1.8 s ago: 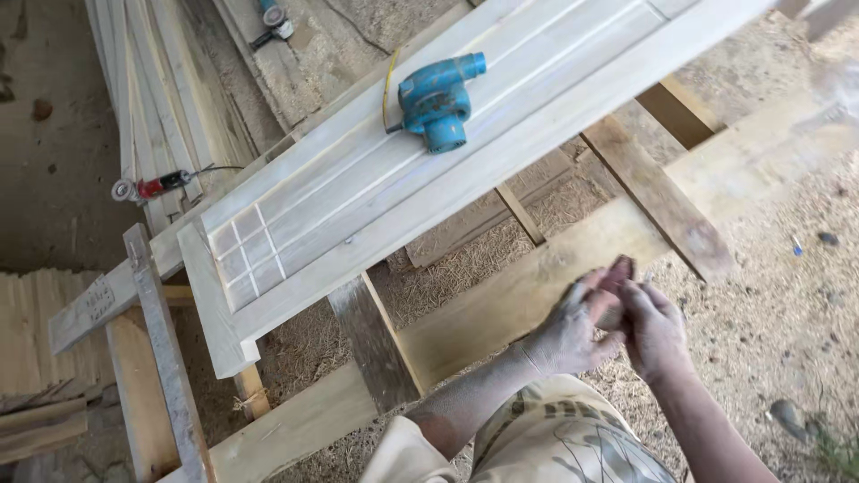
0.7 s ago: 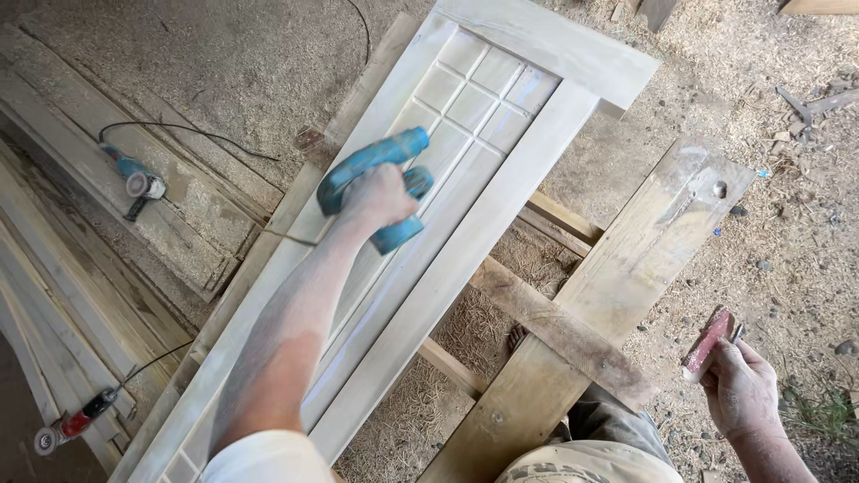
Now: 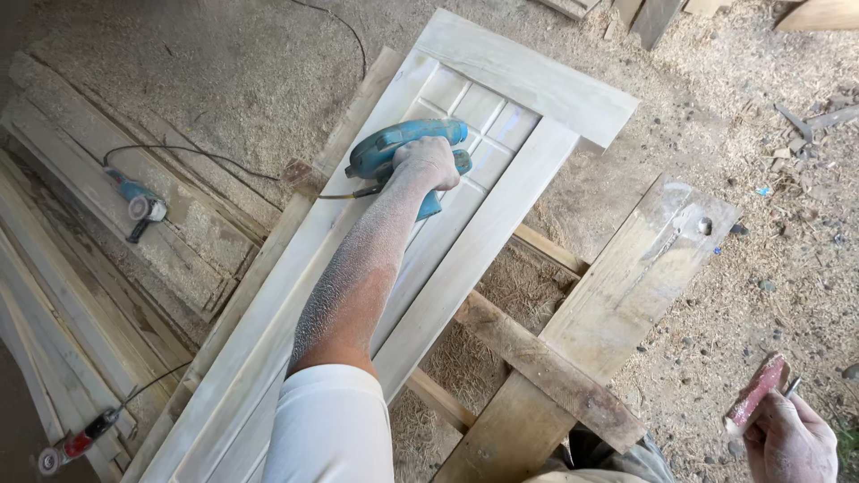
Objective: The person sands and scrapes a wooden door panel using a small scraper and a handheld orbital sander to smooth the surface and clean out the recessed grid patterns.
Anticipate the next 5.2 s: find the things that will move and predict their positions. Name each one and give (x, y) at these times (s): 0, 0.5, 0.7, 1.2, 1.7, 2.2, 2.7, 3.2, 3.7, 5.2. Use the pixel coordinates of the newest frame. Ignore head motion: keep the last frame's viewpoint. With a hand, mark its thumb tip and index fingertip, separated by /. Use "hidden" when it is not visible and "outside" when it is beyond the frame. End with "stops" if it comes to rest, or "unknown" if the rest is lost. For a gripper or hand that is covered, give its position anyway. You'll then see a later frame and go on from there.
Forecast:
blue corded handheld blower: (403, 158) (366, 220) (336, 210) (333, 249) (310, 313) (314, 327) stops
folded red sandpaper: (756, 392) (715, 374) (703, 372) (647, 364) (441, 304) (427, 296) (422, 297) (438, 279) (416, 247) (408, 243)
small thin metal scraper: (792, 388) (752, 364) (745, 356) (686, 344) (464, 278) (449, 274) (528, 312) (780, 274) (590, 112) (432, 88)
left hand: (441, 179)/(436, 162) (390, 245)/(393, 234) (374, 237)/(374, 222) (359, 261)/(353, 243) (326, 343)/(316, 310) (333, 356)/(323, 335) (405, 349)/(382, 329) (438, 281)/(416, 281) (416, 247)/(394, 249) (420, 248)/(400, 255)
right hand: (771, 393)/(757, 387) (736, 371)/(722, 374) (725, 366)/(714, 369) (671, 353)/(653, 349) (464, 290)/(463, 291) (446, 286)/(452, 289) (525, 303)/(507, 312) (786, 281)/(781, 287) (602, 115)/(594, 114) (440, 90)/(430, 87)

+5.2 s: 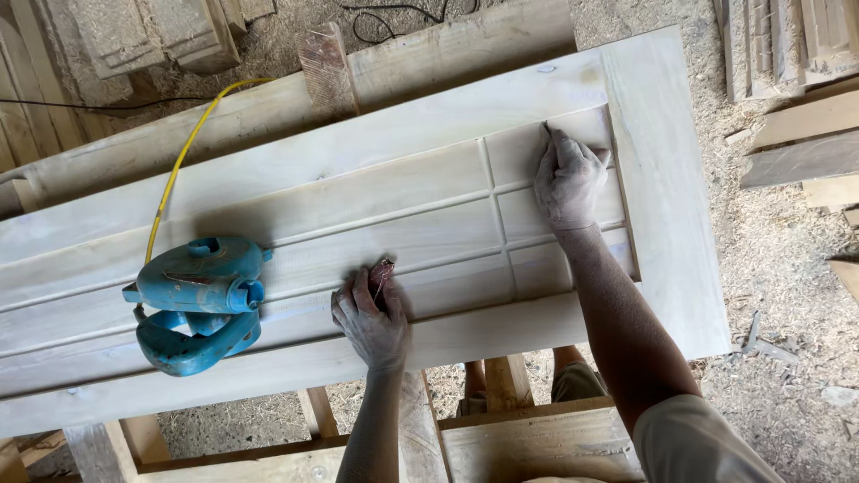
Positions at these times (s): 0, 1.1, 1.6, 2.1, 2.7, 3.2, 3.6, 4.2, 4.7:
folded red sandpaper: (380, 279) (379, 281) (379, 279) (377, 276) (380, 277) (380, 276) (380, 277) (385, 281) (407, 281)
small thin metal scraper: (549, 131) (491, 152) (484, 145) (486, 147) (538, 207) (576, 227) (602, 242) (646, 265) (714, 264)
left hand: (389, 281)/(363, 268) (392, 280)/(365, 266) (390, 280)/(363, 266) (390, 279)/(364, 266) (391, 280)/(364, 267) (392, 280)/(365, 267) (394, 282)/(365, 270) (396, 284)/(370, 271) (423, 290)/(405, 265)
right hand: (556, 143)/(549, 128) (499, 155)/(490, 146) (492, 152)/(486, 144) (491, 159)/(490, 154) (556, 208)/(543, 205) (541, 278)/(528, 279) (539, 293)/(530, 289) (666, 271)/(661, 274) (724, 276)/(715, 282)

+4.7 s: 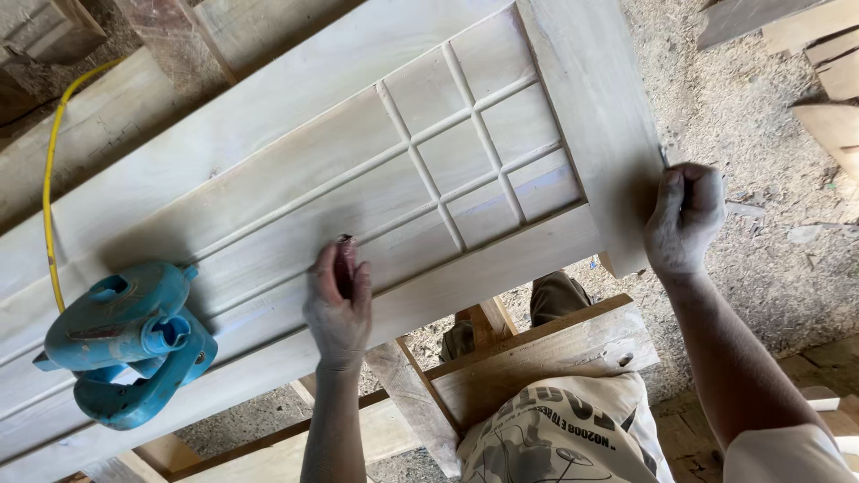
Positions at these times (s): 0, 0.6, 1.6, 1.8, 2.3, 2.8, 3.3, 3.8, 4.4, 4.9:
folded red sandpaper: (345, 264) (501, 218) (515, 165) (505, 171) (525, 165) (521, 178) (510, 174) (528, 147) (525, 161) (536, 169)
small thin metal scraper: (666, 161) (643, 134) (629, 141) (629, 139) (616, 146) (624, 153) (626, 144) (623, 131) (623, 142) (621, 155)
left hand: (370, 264)/(343, 244) (505, 208)/(509, 184) (513, 183)/(535, 165) (510, 183)/(528, 170) (517, 186)/(538, 168) (514, 195)/(537, 168) (517, 182)/(535, 159) (522, 178)/(540, 155) (519, 187)/(538, 164) (524, 189)/(541, 168)
right hand: (677, 173)/(669, 181) (657, 151)/(651, 156) (645, 156)/(644, 161) (644, 155)/(645, 163) (638, 164)/(636, 171) (640, 162)/(641, 165) (641, 157)/(639, 160) (640, 153)/(638, 160) (638, 160)/(638, 165) (638, 168)/(637, 171)

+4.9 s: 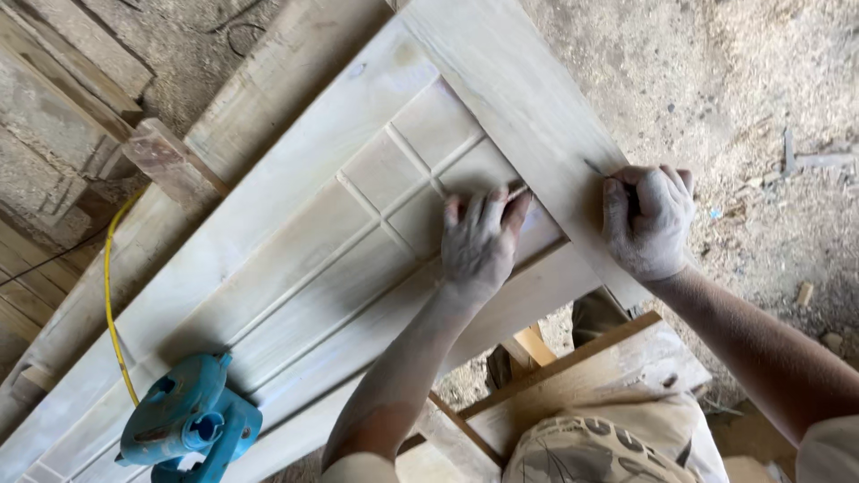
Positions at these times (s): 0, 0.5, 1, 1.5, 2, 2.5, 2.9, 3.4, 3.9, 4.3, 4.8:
folded red sandpaper: (514, 199) (482, 223) (508, 193) (489, 218) (506, 196) (430, 249) (466, 142) (428, 174) (470, 135) (462, 141) (449, 161)
left hand: (506, 220)/(519, 197) (492, 229)/(502, 204) (504, 220)/(516, 194) (498, 227)/(506, 202) (503, 217)/(514, 191) (444, 259)/(446, 236) (460, 168)/(477, 147) (439, 179)/(457, 155) (458, 169)/(475, 141) (449, 172)/(468, 151) (432, 187)/(455, 162)

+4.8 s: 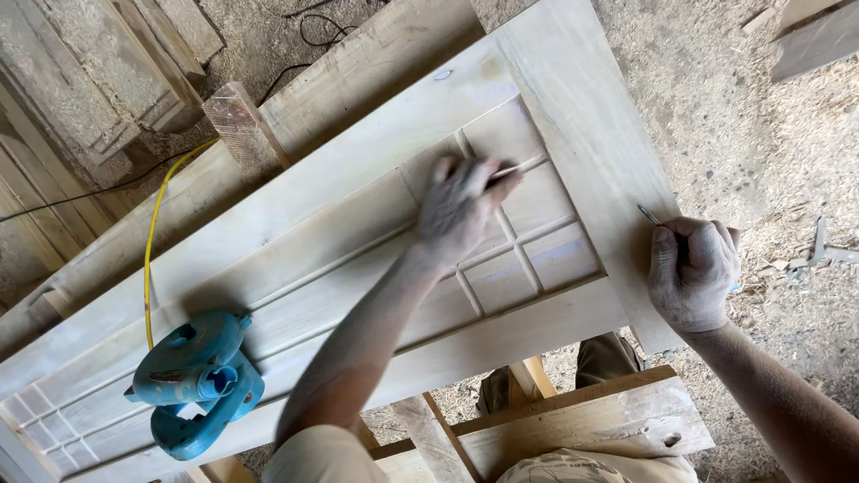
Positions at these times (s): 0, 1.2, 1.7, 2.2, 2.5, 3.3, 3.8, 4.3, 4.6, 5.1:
folded red sandpaper: (502, 177) (321, 292) (408, 456) (335, 474) outside outside (64, 464) (51, 475) stops
small thin metal scraper: (648, 216) (660, 185) (543, 298) (453, 385) (408, 429) (266, 475) (45, 410) (54, 392) (69, 386) (47, 400)
left hand: (480, 199)/(507, 180) (328, 293)/(337, 277) (416, 459)/(406, 440) (338, 476)/(333, 456) outside outside (66, 455)/(50, 455) (56, 469)/(33, 470) (62, 473)/(42, 470) (56, 469)/(44, 463)
right hand: (665, 224)/(666, 233) (684, 219)/(678, 223) unknown

